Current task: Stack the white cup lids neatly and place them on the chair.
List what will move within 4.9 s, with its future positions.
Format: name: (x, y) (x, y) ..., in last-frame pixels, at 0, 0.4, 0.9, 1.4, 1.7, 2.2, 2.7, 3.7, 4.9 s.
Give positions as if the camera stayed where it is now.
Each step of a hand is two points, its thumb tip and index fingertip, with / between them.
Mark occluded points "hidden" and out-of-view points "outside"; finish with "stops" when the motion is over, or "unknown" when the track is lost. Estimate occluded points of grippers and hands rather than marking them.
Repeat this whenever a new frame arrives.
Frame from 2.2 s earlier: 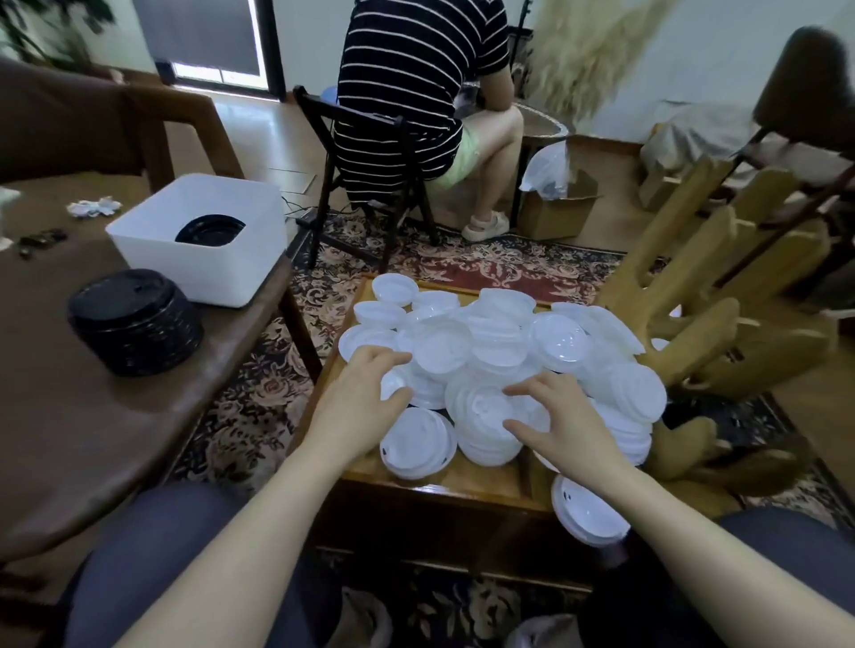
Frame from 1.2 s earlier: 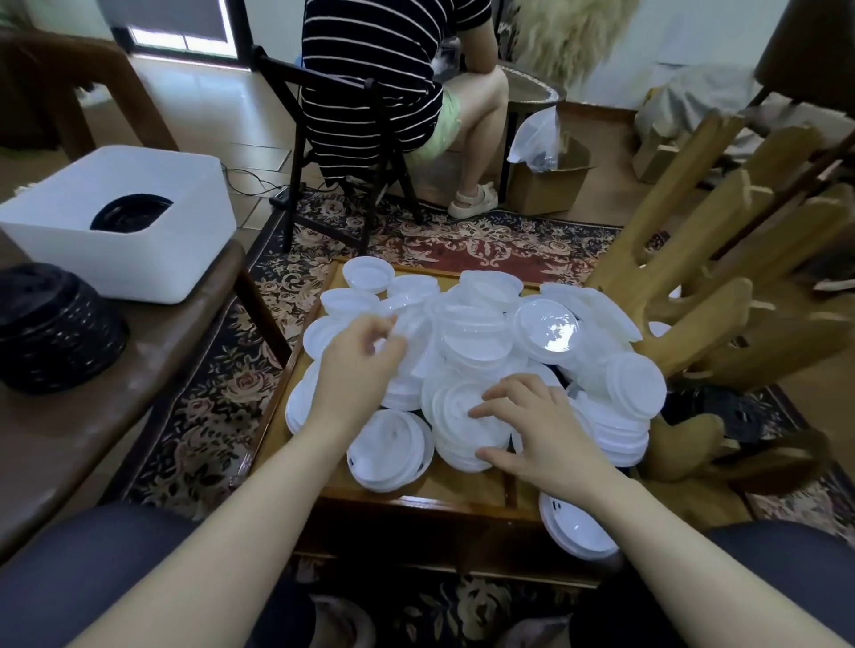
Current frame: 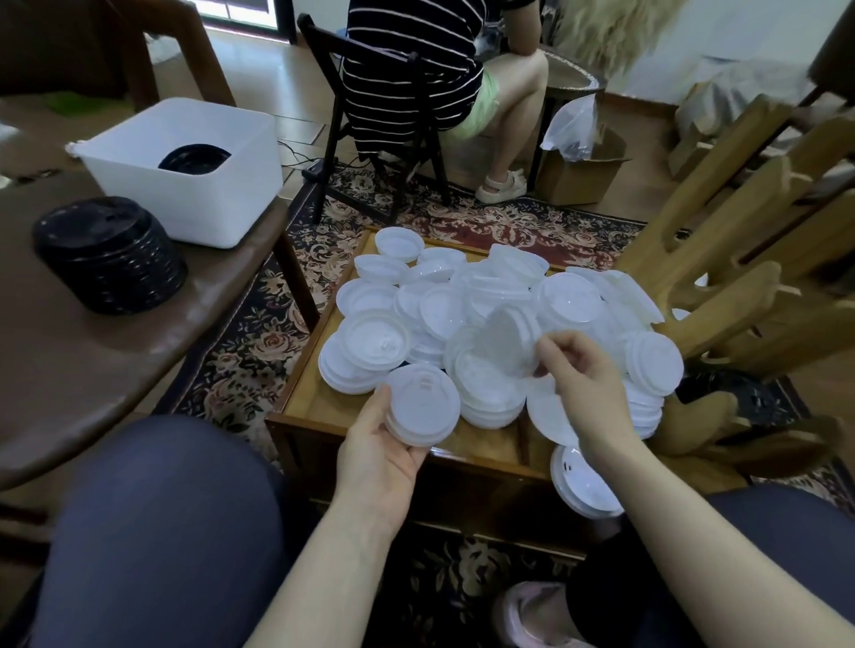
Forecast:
stack of white cup lids: (421, 405) (447, 410) (472, 435) (473, 438) (477, 441) (479, 443) (488, 450) (507, 456) (478, 426)
translucent white cup lid: (510, 341) (474, 396) (471, 429) hidden hidden hidden hidden hidden hidden
translucent white cup lid: hidden (569, 402) (569, 402) (564, 406) (570, 402) (566, 404) (568, 405) (561, 386) (478, 414)
white cup lid with sip hole: (589, 481) (589, 481) (589, 481) (589, 481) (594, 493) (474, 571) stops
left hand: (395, 384)/(418, 376) (441, 384)/(445, 376) (474, 417)/(468, 403) (476, 417)/(471, 407) (480, 419)/(477, 410) (480, 419)/(480, 409) (486, 426)/(487, 421) (495, 431)/(504, 428) (465, 408)/(461, 383)
right hand: (538, 342)/(533, 351) (504, 394)/(480, 410) (500, 412)/(495, 407) (596, 388)/(608, 397) (610, 379)/(616, 396) (602, 373)/(601, 383) (592, 368)/(589, 374) (599, 378)/(607, 388) (502, 469)/(490, 412)

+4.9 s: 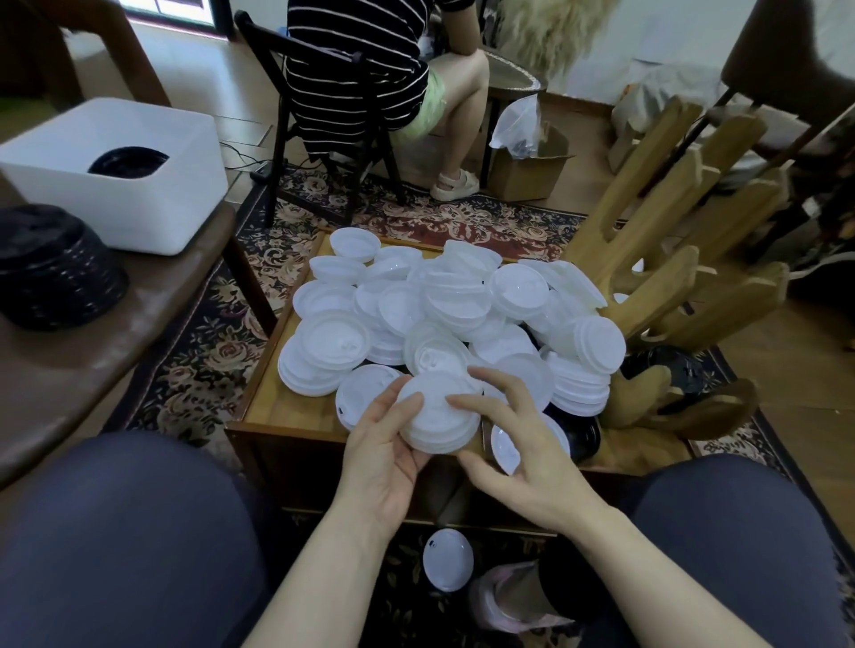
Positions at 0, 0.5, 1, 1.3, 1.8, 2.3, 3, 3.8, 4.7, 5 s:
stack of white cup lids: (438, 414) (364, 462) (368, 448) (379, 446) (382, 446) (370, 440) (376, 438) (343, 440) (389, 438) (424, 430)
translucent white cup lid: (438, 351) (438, 351) (440, 362) (435, 360) (381, 438) hidden hidden hidden hidden hidden
translucent white cup lid: hidden hidden hidden hidden (423, 355) (421, 351) (373, 423) hidden hidden hidden
translucent white cup lid: (333, 339) (333, 339) (333, 339) (333, 339) (333, 339) (333, 339) (333, 339) (331, 336) (385, 426) (424, 421)
left hand: (425, 398)/(421, 376) (365, 455)/(333, 424) (367, 438)/(336, 409) (356, 426)/(344, 408) (375, 422)/(349, 400) (355, 420)/(335, 401) (365, 409)/(343, 392) (341, 419)/(305, 405) (385, 420)/(356, 394) (433, 424)/(404, 382)
right hand: (464, 454)/(449, 400) (411, 418)/(416, 388) (439, 377)/(444, 382) (471, 362)/(463, 366) (423, 419)/(424, 420) (410, 358)/(421, 362) (414, 410)/(412, 415) (345, 356)/(347, 359) (428, 412)/(427, 414) (441, 416)/(443, 393)

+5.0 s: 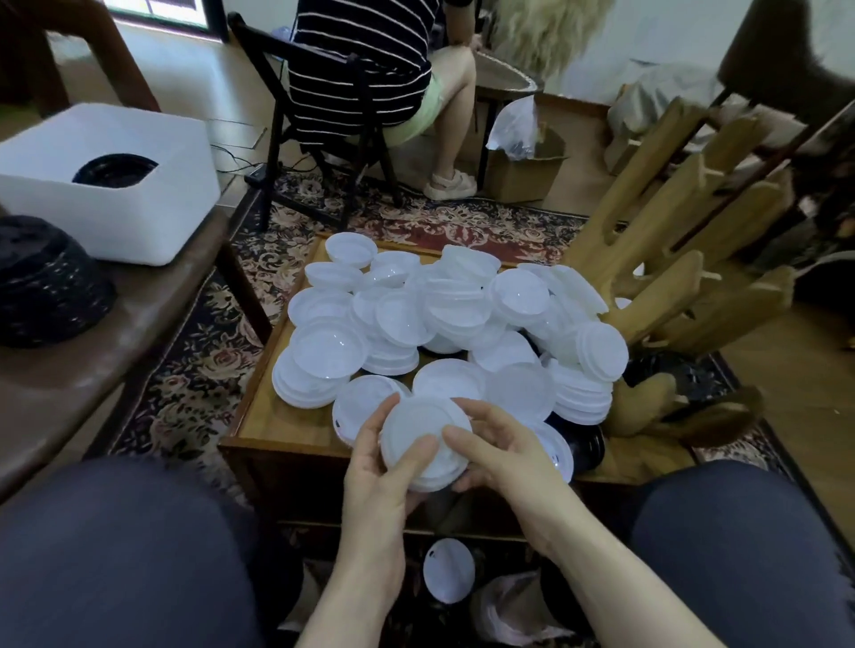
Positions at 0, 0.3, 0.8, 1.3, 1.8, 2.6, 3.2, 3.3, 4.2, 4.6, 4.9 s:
stack of white cup lids: (425, 445) (460, 437) (468, 404) (489, 428) (485, 417) (475, 405) (479, 409) (473, 406) (427, 363) (431, 370) (433, 372)
small bunch of white lids: (600, 351) (600, 351) (598, 351) (522, 403) (487, 409) hidden hidden hidden hidden hidden hidden
small bunch of white lids: hidden hidden hidden (587, 329) (587, 329) (580, 336) (515, 402) (507, 395) hidden hidden hidden
left hand: (434, 440)/(404, 394) (469, 442)/(440, 387) (461, 394)/(462, 365) (483, 399)/(482, 375) (482, 408)/(470, 370) (472, 395)/(460, 360) (497, 393)/(471, 359) (477, 384)/(466, 358) (415, 340)/(406, 312) (423, 346)/(414, 322) (425, 344)/(417, 323)
right hand: (442, 431)/(443, 405) (508, 392)/(505, 373) (593, 378)/(579, 307) (507, 440)/(514, 347) (531, 368)/(546, 320) (563, 333)/(608, 317) (497, 416)/(521, 357) (489, 406)/(509, 351) (472, 257)/(468, 248) (481, 262)/(476, 271) (481, 264)/(475, 273)

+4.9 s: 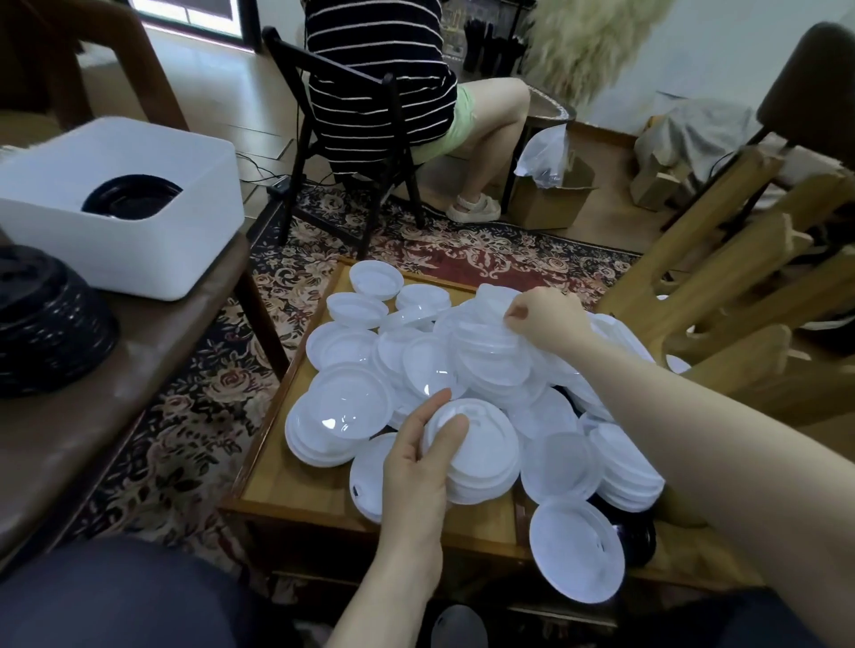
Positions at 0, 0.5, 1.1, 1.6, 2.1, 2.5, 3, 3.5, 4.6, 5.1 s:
stack of white cup lids: (472, 449) (479, 454) (512, 476) (513, 470) (509, 469) (511, 478) (522, 480) (523, 486) (526, 473) (522, 472)
small bunch of white lids: (498, 306) (542, 326) (521, 459) hidden hidden hidden hidden hidden hidden hidden
small bunch of white lids: hidden hidden (647, 352) (635, 345) (662, 331) (574, 460) (542, 472) hidden hidden hidden
small bunch of white lids: hidden hidden hidden hidden hidden (646, 390) (646, 390) (646, 390) (626, 384) (617, 380)
left hand: (464, 415)/(455, 387) (455, 413)/(460, 392) (494, 436)/(490, 405) (509, 452)/(496, 413) (498, 446)/(493, 413) (483, 427)/(498, 416) (501, 445)/(501, 417) (525, 449)/(529, 425) (524, 459)/(508, 412) (519, 457)/(507, 411)
right hand: (518, 310)/(510, 319) (575, 336)/(551, 330) (545, 447)/(542, 462) (640, 349)/(650, 330) (680, 336)/(672, 338) (597, 448)/(564, 444) (552, 453)/(549, 445) (540, 460)/(520, 433) (632, 387)/(621, 321) (624, 412)/(607, 336)

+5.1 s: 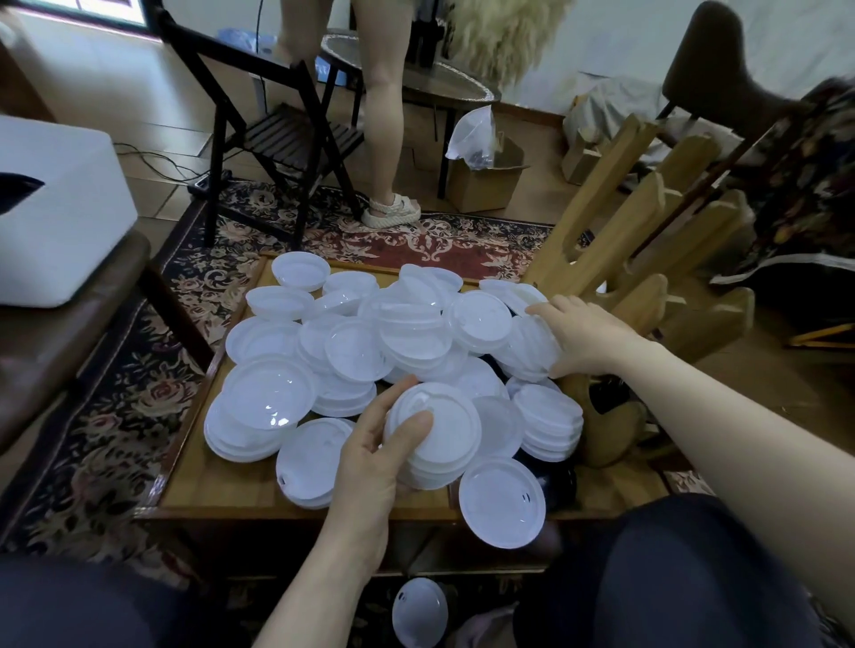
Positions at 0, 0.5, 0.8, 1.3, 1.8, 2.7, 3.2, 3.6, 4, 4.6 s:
stack of white cup lids: (434, 434) (433, 434) (432, 434) (432, 442) (444, 441) (416, 408) (424, 417) (436, 426) (432, 437) (433, 449)
small bunch of white lids: (533, 342) (538, 346) (566, 341) (469, 416) (462, 426) hidden hidden hidden hidden hidden
translucent white cup lid: hidden hidden hidden (520, 299) (520, 299) (512, 294) (537, 294) (509, 295) (451, 399) (435, 428)
left hand: (428, 420)/(419, 380) (428, 421)/(419, 381) (429, 420)/(419, 382) (455, 415)/(429, 380) (441, 405)/(437, 381) (404, 399)/(401, 364) (405, 403)/(405, 365) (418, 409)/(417, 372) (420, 408)/(421, 377) (432, 420)/(421, 396)
right hand: (544, 371)/(525, 303) (558, 369)/(528, 298) (569, 371)/(558, 302) (476, 456)/(471, 375) (455, 461)/(461, 387) (537, 297)/(535, 304) (571, 270)/(569, 274) (528, 305)/(543, 302) (461, 440)/(482, 432) (427, 472)/(440, 434)

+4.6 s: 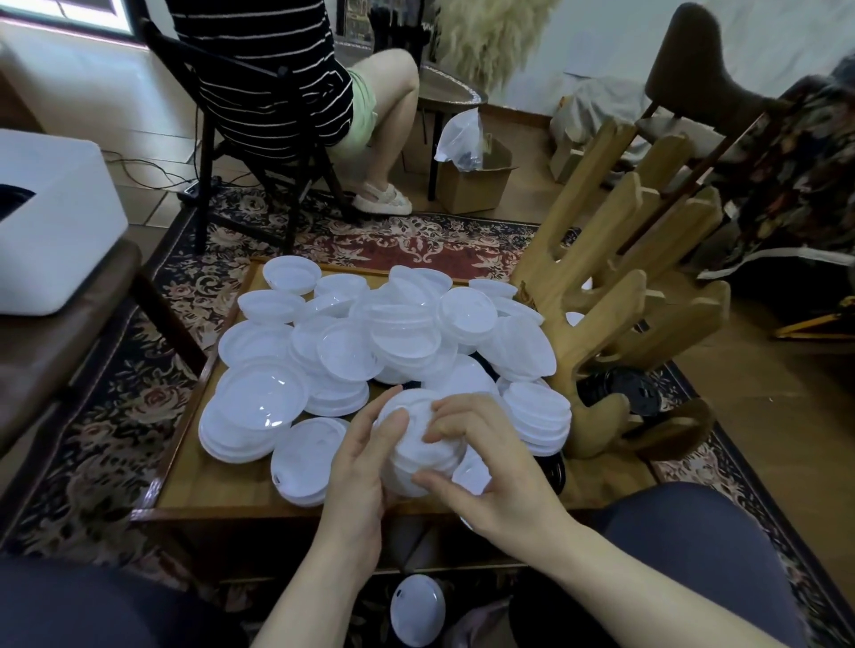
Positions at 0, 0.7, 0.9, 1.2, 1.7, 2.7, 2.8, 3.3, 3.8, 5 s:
stack of white cup lids: (422, 444) (421, 467) (420, 458) (417, 414) (421, 355) (403, 371) (397, 389) (319, 395) outside outside
left hand: (421, 416)/(410, 394) (425, 427)/(418, 411) (423, 431)/(413, 409) (425, 394)/(429, 367) (411, 333)/(424, 322) (384, 357)/(368, 328) (379, 379)/(367, 355) (286, 389)/(282, 368) outside outside
right hand: (416, 466)/(428, 429) (440, 452)/(427, 408) (441, 430)/(419, 412) (440, 394)/(427, 368) (443, 341)/(429, 331) (431, 372)/(428, 350) (426, 389)/(422, 367) (368, 400)/(364, 373) (26, 393)/(50, 370) outside

